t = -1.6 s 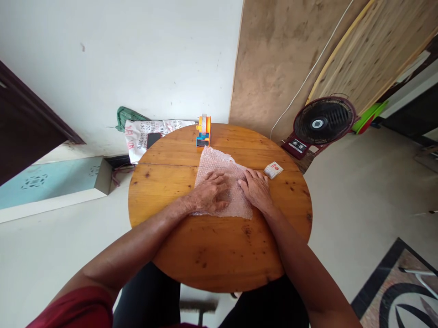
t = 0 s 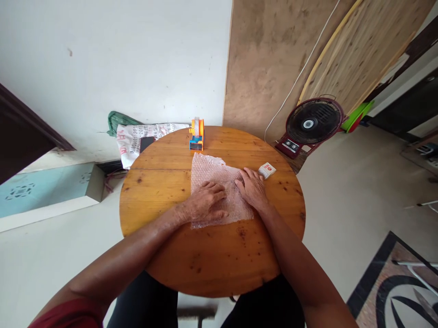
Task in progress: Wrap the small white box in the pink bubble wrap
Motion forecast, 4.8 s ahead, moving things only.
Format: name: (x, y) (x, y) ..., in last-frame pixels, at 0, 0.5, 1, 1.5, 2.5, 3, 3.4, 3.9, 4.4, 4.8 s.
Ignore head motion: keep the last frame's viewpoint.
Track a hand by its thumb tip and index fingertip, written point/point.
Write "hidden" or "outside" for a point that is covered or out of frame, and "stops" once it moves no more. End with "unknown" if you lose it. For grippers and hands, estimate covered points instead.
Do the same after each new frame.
left hand: (227, 215)/(228, 198) (224, 205)/(226, 199) (232, 178)/(236, 168) (235, 181)/(236, 169) (235, 186)/(238, 171) (233, 186)/(239, 171) (231, 181)/(239, 170) (226, 178)/(229, 173) (217, 181)/(216, 167) (215, 179)/(214, 165)
right hand: (237, 180)/(239, 172) (241, 182)/(241, 177) (241, 182)/(241, 177) (240, 182)/(241, 178) (228, 175)/(225, 168) (228, 168)/(228, 161) (230, 166)/(230, 160) (229, 169)/(231, 163) (228, 175)/(231, 165) (229, 174)/(231, 165)

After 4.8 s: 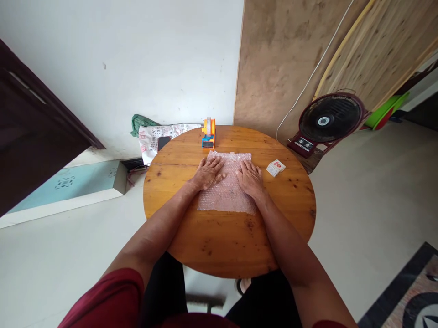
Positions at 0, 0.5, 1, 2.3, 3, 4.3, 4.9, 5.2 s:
small white box with red logo: (276, 168) (276, 168) (276, 168) (276, 168) (276, 168) (217, 185) (238, 169) (232, 177)
left hand: (225, 175)/(224, 162) (232, 195)/(233, 173) (237, 201)/(240, 177) (239, 216)/(248, 193) (238, 216)/(248, 194) (237, 212)/(244, 187) (221, 184)/(224, 184) (219, 184)/(221, 182)
right hand: (238, 171)/(240, 162) (238, 171)/(241, 163) (240, 171)/(241, 163) (246, 170)/(242, 166) (254, 164)/(251, 161) (219, 191)/(213, 177) (240, 173)/(236, 164) (234, 185)/(229, 172)

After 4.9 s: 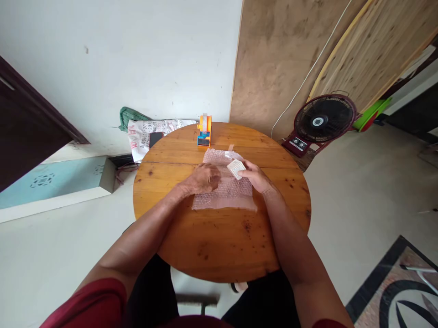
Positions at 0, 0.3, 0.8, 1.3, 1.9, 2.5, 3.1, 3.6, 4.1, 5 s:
pink bubble wrap sheet: (224, 181) (225, 181) (224, 180) (224, 181) (223, 179) (223, 182) (224, 179) (226, 179) (231, 173) (228, 174)
small white box with red logo: (237, 169) (230, 177) (228, 179) (228, 181) (226, 181) (227, 182) (233, 182) stops
left hand: (218, 184)/(222, 184) (216, 184)/(219, 182) (215, 185)/(218, 181) (215, 185)/(218, 181) (214, 185)/(219, 181) (214, 184)/(218, 181) (212, 174)/(217, 171) (219, 208)/(219, 199) (221, 179)/(223, 181) (223, 183)/(226, 185)
right hand: (238, 174)/(235, 164) (232, 185)/(227, 172) (233, 187)/(231, 178) (233, 190)/(232, 181) (231, 191)/(230, 182) (232, 190)/(230, 182) (237, 170)/(232, 167) (240, 168)/(233, 170) unknown

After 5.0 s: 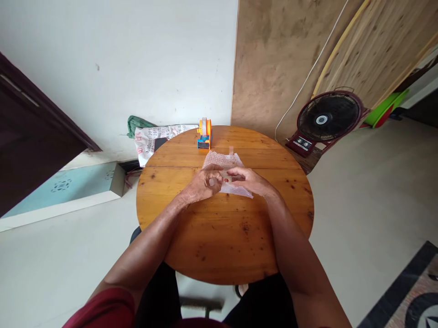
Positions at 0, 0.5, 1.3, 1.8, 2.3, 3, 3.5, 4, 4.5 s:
left hand: (220, 185)/(223, 187) (218, 187)/(219, 188) (223, 176)/(222, 176) (228, 180)/(221, 182) (226, 182)/(221, 182) (226, 184)/(225, 175) (229, 183)/(228, 177) (214, 186)/(209, 184) (215, 185)/(204, 184)
right hand: (230, 185)/(225, 175) (229, 185)/(226, 175) (234, 174)/(237, 176) (236, 181)/(239, 183) (236, 181)/(239, 183) (237, 180)/(233, 181) (229, 183)/(225, 183) (228, 186)/(226, 185) (227, 186)/(226, 184)

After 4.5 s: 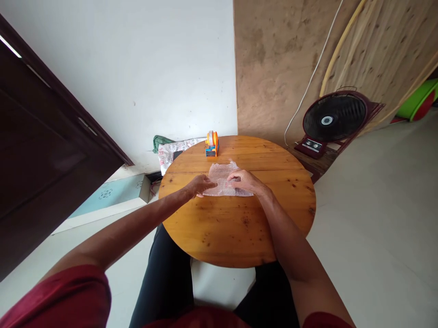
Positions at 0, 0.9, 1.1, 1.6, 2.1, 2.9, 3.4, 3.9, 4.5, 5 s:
pink bubble wrap sheet: (224, 180) (228, 179) (228, 179) (232, 179) (233, 178) (234, 177) (235, 178) (234, 179) (233, 179) (229, 177)
left hand: (219, 185)/(210, 184) (226, 186)/(218, 187) (226, 185)/(221, 185) (229, 182)/(225, 182) (228, 186)/(230, 187) stops
right hand: (228, 185)/(228, 184) (229, 185)/(227, 184) (229, 186)/(228, 184) (229, 186)/(227, 184) (233, 186)/(230, 181) (238, 179)/(238, 179) (244, 185)/(250, 188) (243, 184)/(247, 187) (239, 181)/(244, 180) (233, 179)/(240, 167)

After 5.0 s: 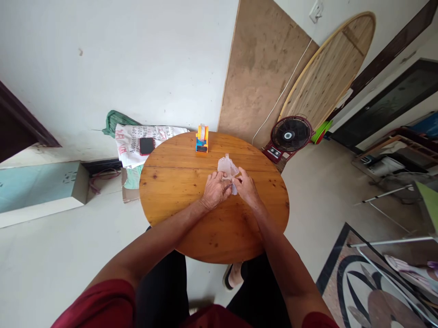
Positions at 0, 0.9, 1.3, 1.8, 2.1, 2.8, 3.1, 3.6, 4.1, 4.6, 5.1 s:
right hand: (233, 179)/(237, 167) (235, 189)/(231, 171) (237, 185)/(231, 171) (240, 172)/(235, 170) (236, 174)/(236, 175) (229, 175)/(230, 176) (233, 170)/(235, 166) (226, 169)/(230, 170) (227, 168)/(228, 169) (227, 167)/(227, 166) (228, 166)/(228, 162)

